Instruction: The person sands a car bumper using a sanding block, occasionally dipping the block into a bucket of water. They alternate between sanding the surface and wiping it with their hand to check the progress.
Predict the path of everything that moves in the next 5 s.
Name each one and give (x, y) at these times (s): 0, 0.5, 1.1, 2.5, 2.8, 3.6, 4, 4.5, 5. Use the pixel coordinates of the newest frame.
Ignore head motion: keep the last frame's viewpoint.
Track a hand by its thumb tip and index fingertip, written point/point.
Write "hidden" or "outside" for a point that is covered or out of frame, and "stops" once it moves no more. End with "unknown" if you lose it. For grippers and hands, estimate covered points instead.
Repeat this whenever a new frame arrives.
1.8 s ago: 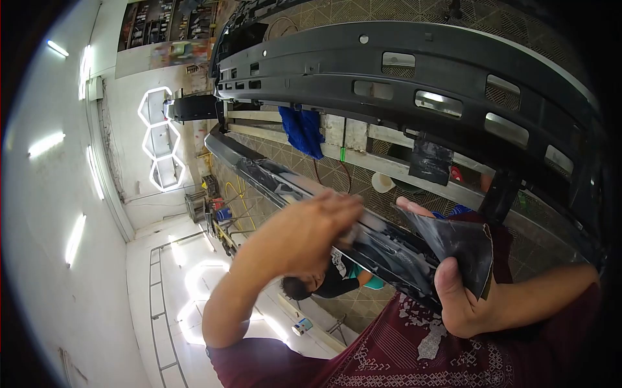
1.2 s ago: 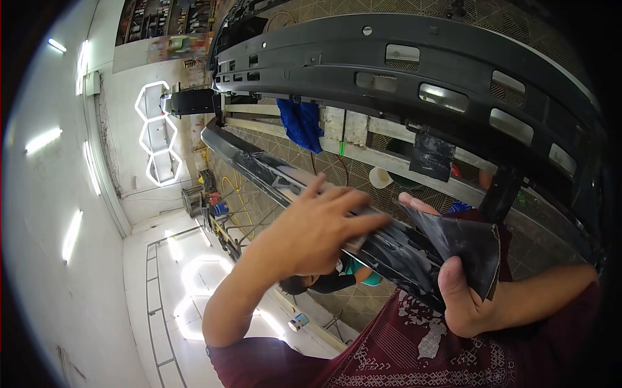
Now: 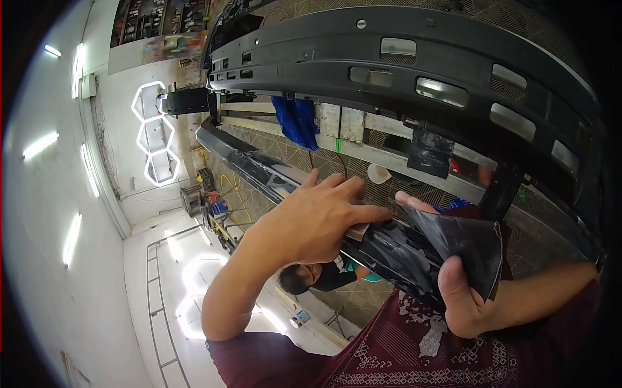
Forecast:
small brown sanding block: (357, 230) (350, 226) (348, 231) (243, 191) (242, 194) (241, 196) (241, 195) (241, 194) (244, 189)
dark sandpaper sheet: (469, 246) (469, 240) (467, 236) (400, 256) (395, 257) (405, 271) (407, 245) (385, 227) (374, 219)
left hand: (337, 226)/(371, 212) (330, 233)/(376, 219) (335, 228)/(379, 221) (255, 173)/(243, 163) (255, 176)/(240, 166) (253, 177)/(241, 168) (254, 176)/(242, 167) (254, 176)/(243, 166) (257, 173)/(247, 163)
right hand: (442, 273)/(409, 206) (448, 256)/(413, 196) (446, 248)/(413, 192) (419, 266)/(381, 206) (411, 266)/(379, 213) (424, 277)/(395, 221) (421, 262)/(397, 205) (387, 236)/(371, 192) (384, 231)/(359, 187)

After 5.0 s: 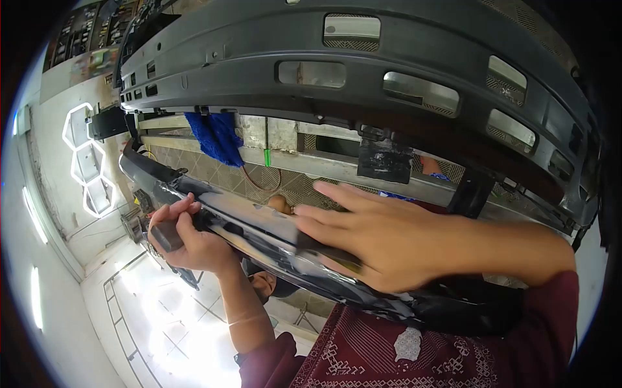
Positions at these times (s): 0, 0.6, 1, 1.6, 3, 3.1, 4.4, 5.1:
small brown sanding block: (168, 236) (227, 227) (327, 288) (337, 366) (213, 238) (234, 250) (203, 226) (161, 234)
dark sandpaper sheet: (328, 250) (395, 288) (392, 291) (395, 294) (392, 294) (391, 293) (393, 294) (401, 293)
left hand: (179, 212)/(165, 203) (224, 228)/(236, 203) (309, 288)/(322, 232) (340, 350)/(360, 316) (201, 242)/(222, 205) (218, 246)/(239, 209) (186, 232)/(212, 191) (320, 335)/(353, 309)
right hand: (343, 261)/(303, 214) (418, 300)/(393, 235) (414, 302)/(391, 240) (420, 302)/(386, 239) (425, 309)/(385, 242) (421, 302)/(385, 240) (417, 298)/(389, 241) (425, 297)/(391, 241)

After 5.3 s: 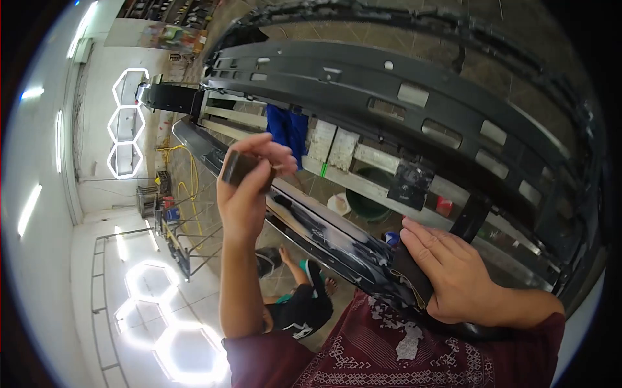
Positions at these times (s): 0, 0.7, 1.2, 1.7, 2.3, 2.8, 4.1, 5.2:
small brown sanding block: (243, 171) (247, 195) (242, 174) (267, 112) (257, 176) (264, 136) (238, 162) (251, 168)
dark sandpaper sheet: (412, 274) (293, 109) (208, 152) (245, 149) (246, 158) (249, 162) (227, 178) (248, 179)
left hand: (276, 173)/(282, 139) (192, 157)/(267, 154) (206, 165)/(239, 121) (243, 167)/(215, 142) (219, 158)/(247, 138) (228, 163)/(240, 141) (212, 183)/(217, 153) (243, 168)/(234, 157)
right hand: (424, 286)/(406, 229) (280, 148)/(285, 128) (243, 205)/(212, 160) (251, 114)/(257, 97) (260, 184)/(241, 162) (258, 148)/(256, 116) (247, 177)/(233, 154) (255, 168)/(239, 147)

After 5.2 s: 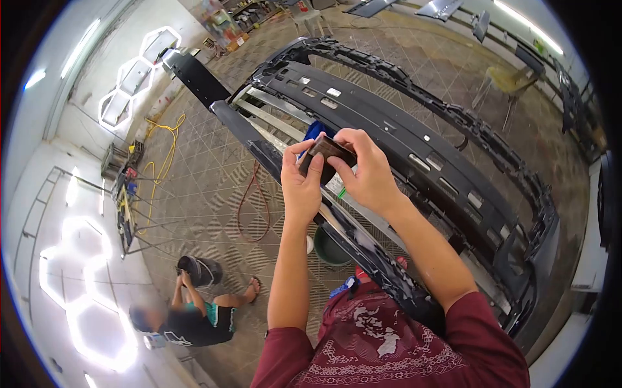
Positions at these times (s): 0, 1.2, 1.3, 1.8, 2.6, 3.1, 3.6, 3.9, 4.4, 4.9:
small brown sanding block: (328, 155) (333, 155) (330, 153) (336, 158) (369, 185) (387, 202) (396, 243) (381, 228) (394, 244) (378, 228)
dark sandpaper sheet: (321, 162) (334, 143) (331, 142) (332, 153) (326, 153) (386, 201) (400, 245) (385, 230) (396, 244) (381, 230)
left hand: (321, 152)/(312, 141) (315, 152)/(314, 144) (312, 151)/(311, 144) (318, 154)/(314, 145) (314, 150)/(310, 151) (319, 184)/(283, 163) (325, 185)/(307, 176) (323, 186)/(303, 175) stops
right hand: (333, 157)/(338, 134) (333, 171)/(345, 141) (331, 173)/(337, 147) (337, 167)/(349, 139) (331, 174)/(335, 156) (379, 209)/(386, 198) (395, 251)/(391, 236) (383, 238)/(377, 225) (396, 254)/(392, 240) (382, 244)/(379, 226)

